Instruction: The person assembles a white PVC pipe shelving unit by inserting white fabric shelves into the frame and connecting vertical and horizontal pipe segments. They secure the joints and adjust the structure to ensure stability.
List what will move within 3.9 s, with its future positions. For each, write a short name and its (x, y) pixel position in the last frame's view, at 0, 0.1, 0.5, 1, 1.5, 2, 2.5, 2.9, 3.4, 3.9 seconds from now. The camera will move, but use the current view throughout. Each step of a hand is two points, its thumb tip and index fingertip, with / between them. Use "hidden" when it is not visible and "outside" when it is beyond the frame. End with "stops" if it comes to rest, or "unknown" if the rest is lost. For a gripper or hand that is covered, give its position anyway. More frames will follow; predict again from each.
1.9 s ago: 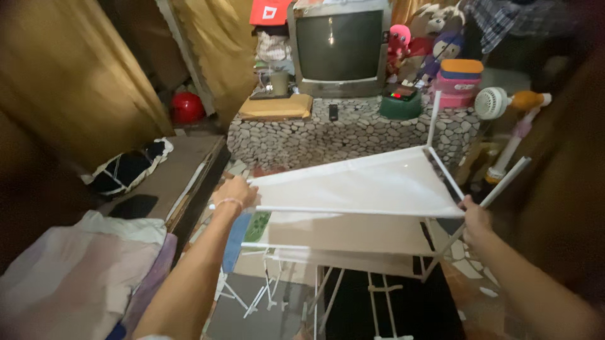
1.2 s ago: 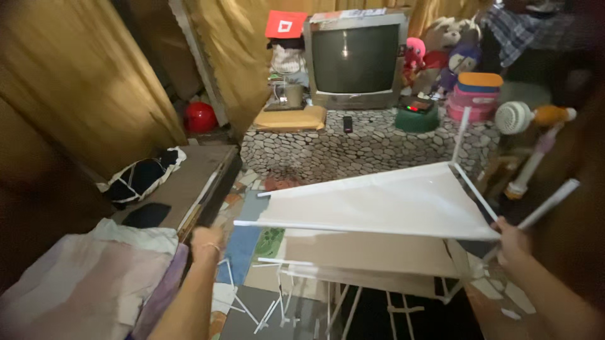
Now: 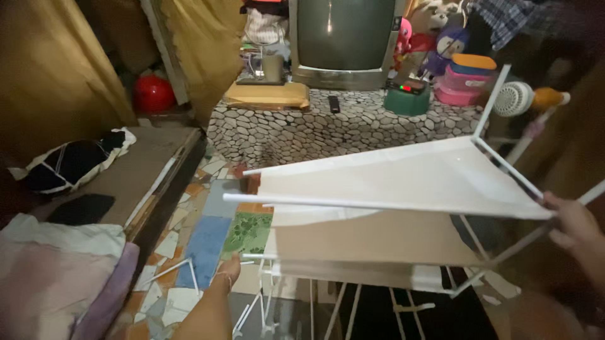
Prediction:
white pipe rack with fabric shelves: (383, 210) (379, 210) (371, 216) (364, 219) (356, 216) (355, 219) (362, 219) (367, 214) (372, 217) (373, 221)
white ladder-shaped pipe side frame: (265, 297) (265, 297) (265, 297) (265, 297) (258, 299) (253, 297) (245, 184) (242, 182) (236, 186) (231, 188)
left hand: (236, 248)/(232, 265) (238, 253)/(234, 265) (246, 260)/(236, 273) (253, 267)/(257, 278) (250, 268)/(249, 271) (253, 267)/(256, 264) (242, 266)/(241, 258) (225, 246)/(232, 249) (207, 238)/(227, 242) (235, 240)/(235, 241)
right hand: (548, 188)/(535, 199) (547, 194)/(536, 205) (536, 189)/(528, 196) (534, 191)/(528, 192) (531, 188)/(527, 183) (531, 195)/(526, 183) (549, 221)/(537, 204) (566, 236)/(551, 207) (566, 229)/(563, 219) (560, 207)/(548, 212)

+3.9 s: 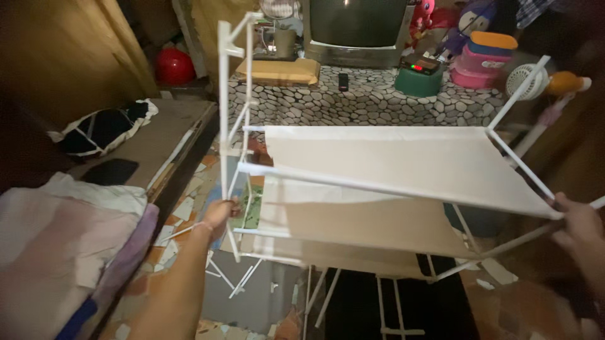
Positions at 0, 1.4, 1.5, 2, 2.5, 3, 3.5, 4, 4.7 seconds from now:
white pipe rack with fabric shelves: (373, 194) (377, 197) (382, 192) (389, 202) (381, 204) (400, 213) (408, 210) (415, 206) (420, 201)
white ladder-shaped pipe side frame: (236, 151) (234, 158) (234, 149) (250, 159) (242, 166) (250, 162) (251, 159) (252, 148) (259, 144)
left hand: (239, 201)/(239, 202) (236, 187)/(238, 195) (233, 182)/(230, 192) (247, 167)/(242, 187) (238, 172)/(245, 191) (247, 171)/(250, 192) (249, 166)/(252, 185) (251, 163)/(248, 171) (256, 161)/(258, 167)
right hand: (563, 192)/(550, 196) (549, 181)/(533, 189) (560, 179)/(545, 188) (563, 191)/(549, 199) (536, 198)/(560, 206) (395, 177)/(413, 158) (260, 212)/(255, 205) (268, 192)/(272, 197) (278, 183)/(284, 190)

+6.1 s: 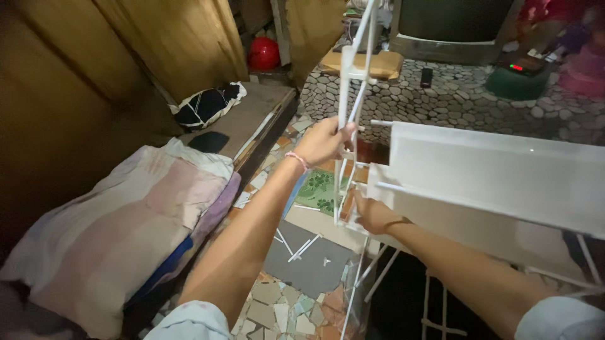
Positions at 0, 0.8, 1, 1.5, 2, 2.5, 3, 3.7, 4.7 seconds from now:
white pipe rack with fabric shelves: (482, 208) (480, 198) (480, 201) (487, 207) (490, 199) (494, 196) (493, 198) (496, 195) (489, 199)
white ladder-shaped pipe side frame: (355, 109) (373, 129) (377, 126) (383, 126) (382, 113) (381, 118) (377, 114) (375, 112) (368, 108)
left hand: (353, 126)/(349, 136) (363, 155)/(355, 142) (360, 189)/(349, 177) (352, 195)/(354, 190) (351, 189)/(355, 185) (353, 188)/(355, 182) (354, 182)/(353, 176) (354, 180)/(352, 178) (345, 181)/(348, 179)
right hand: (357, 220)/(352, 191) (359, 197)/(356, 197) (359, 195)/(353, 194) (353, 206)/(350, 195) (367, 201)/(356, 191) (362, 200)/(364, 198) (370, 202)/(369, 198) (376, 199)/(373, 198) (371, 197)/(376, 202)

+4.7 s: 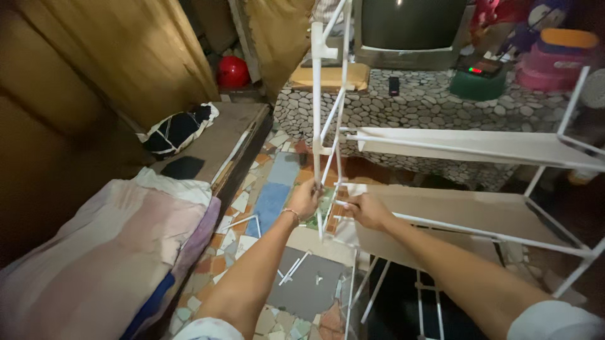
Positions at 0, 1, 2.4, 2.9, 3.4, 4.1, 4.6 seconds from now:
white pipe rack with fabric shelves: (454, 194) (457, 198) (459, 209) (471, 208) (467, 208) (468, 213) (470, 213)
white ladder-shaped pipe side frame: (330, 118) (340, 129) (342, 152) (340, 150) (341, 141) (337, 143) (336, 144)
left hand: (317, 192)/(320, 190) (321, 192)/(323, 190) (323, 207)/(327, 204) (322, 207)/(325, 206) stops
right hand: (344, 206)/(350, 209) (346, 207)/(349, 214) (342, 217)/(341, 218) (350, 180)/(357, 175) (343, 188)/(335, 176) (339, 184)/(331, 177) (341, 187)/(330, 183)

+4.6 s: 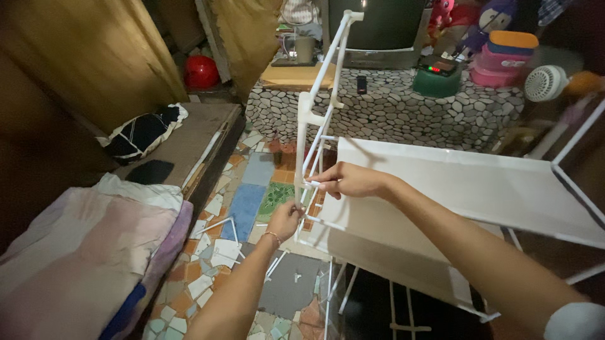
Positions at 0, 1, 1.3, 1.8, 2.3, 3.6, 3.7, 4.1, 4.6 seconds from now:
white ladder-shaped pipe side frame: (313, 146) (311, 142) (306, 138) (306, 137) (312, 135) (322, 139) (325, 140) (326, 143) (325, 152)
left hand: (299, 211)/(302, 210) (298, 211)/(300, 210) (296, 208)/(299, 206) (296, 207)/(297, 205) (301, 207)/(301, 206) (304, 206)/(308, 204) (304, 207)/(307, 206) (313, 205)/(307, 196) (320, 191)/(321, 175)
right hand: (319, 189)/(308, 185) (321, 189)/(319, 188) (324, 188)/(321, 181) (314, 225)/(311, 217) (322, 223)/(324, 224) (324, 216)/(321, 217) (320, 216)/(325, 221) (315, 220)/(319, 221) (315, 220)/(320, 223)

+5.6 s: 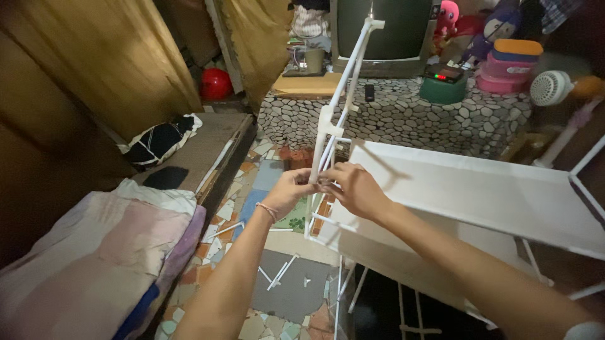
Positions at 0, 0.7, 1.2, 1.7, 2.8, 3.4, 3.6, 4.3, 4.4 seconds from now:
right hand: (321, 189)/(321, 178) (323, 189)/(328, 186) (330, 189)/(326, 186) (331, 193)/(336, 191) (332, 230)/(334, 233) (333, 232)/(332, 231) (330, 230)/(331, 231) (322, 224)/(325, 222) (321, 224)/(322, 221)

